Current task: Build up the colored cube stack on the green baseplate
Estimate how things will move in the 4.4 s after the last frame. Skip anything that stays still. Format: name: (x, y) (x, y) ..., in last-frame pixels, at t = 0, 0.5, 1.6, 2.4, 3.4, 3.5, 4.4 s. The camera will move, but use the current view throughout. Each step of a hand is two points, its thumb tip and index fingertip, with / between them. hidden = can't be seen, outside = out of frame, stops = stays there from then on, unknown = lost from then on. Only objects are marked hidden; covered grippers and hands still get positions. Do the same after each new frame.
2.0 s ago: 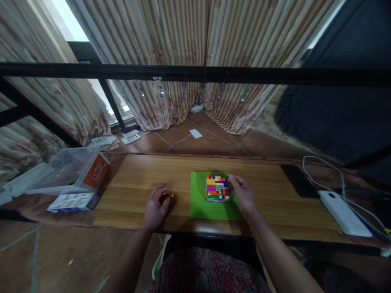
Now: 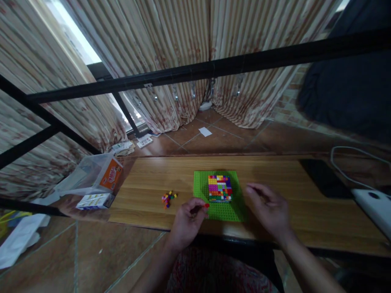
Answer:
small red brick: (206, 206) (216, 218) hidden hidden (232, 205) (229, 205) (210, 178)
left hand: (208, 209)/(207, 209) (219, 223)/(218, 224) (213, 181)/(213, 185) (212, 182)/(215, 183) (230, 207)/(232, 205) (229, 208)/(230, 210) (208, 180)/(212, 180)
right hand: (249, 191)/(246, 188) (217, 220)/(216, 221) (253, 192)/(250, 192) (253, 192)/(250, 192) (235, 208)/(234, 206) (232, 210)/(231, 208) (252, 189)/(250, 190)

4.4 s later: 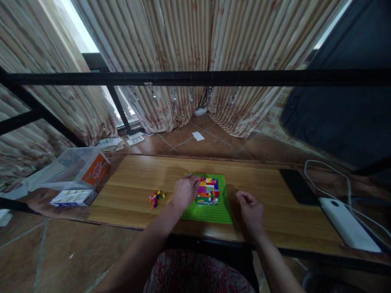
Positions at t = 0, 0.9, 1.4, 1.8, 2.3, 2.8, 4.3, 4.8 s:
left hand: (198, 181)/(202, 181) (200, 181)/(203, 182) (202, 177)/(204, 173) (204, 179)/(208, 178) (199, 178)/(202, 174) (162, 200)/(168, 198) (203, 182)/(203, 176) (203, 181)/(205, 179)

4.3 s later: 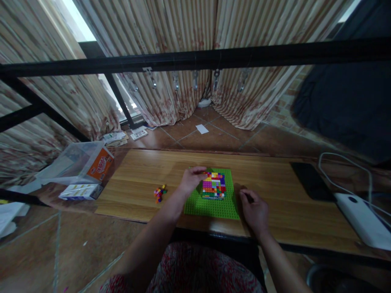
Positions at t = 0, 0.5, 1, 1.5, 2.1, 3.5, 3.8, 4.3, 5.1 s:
small green brick: (166, 191) (166, 191) (166, 191) (166, 191) (166, 191) hidden (204, 174) (204, 174) hidden
left hand: (208, 176)/(208, 171) (208, 176)/(210, 174) (208, 176)/(210, 174) (210, 175)/(212, 175) (210, 176)/(208, 173) (193, 178)/(196, 176) (201, 177)/(205, 175) (203, 177)/(205, 174) (206, 171)/(209, 174)

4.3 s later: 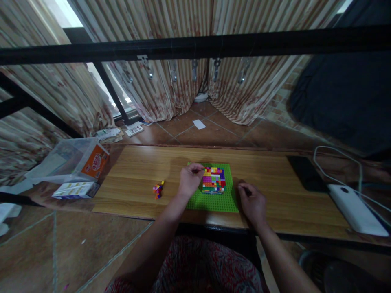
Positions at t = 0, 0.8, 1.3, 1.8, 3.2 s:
left hand: (203, 172)/(204, 169) (206, 166)/(208, 169) (204, 166)/(208, 169) (184, 181)/(186, 177) (195, 180)/(199, 180)

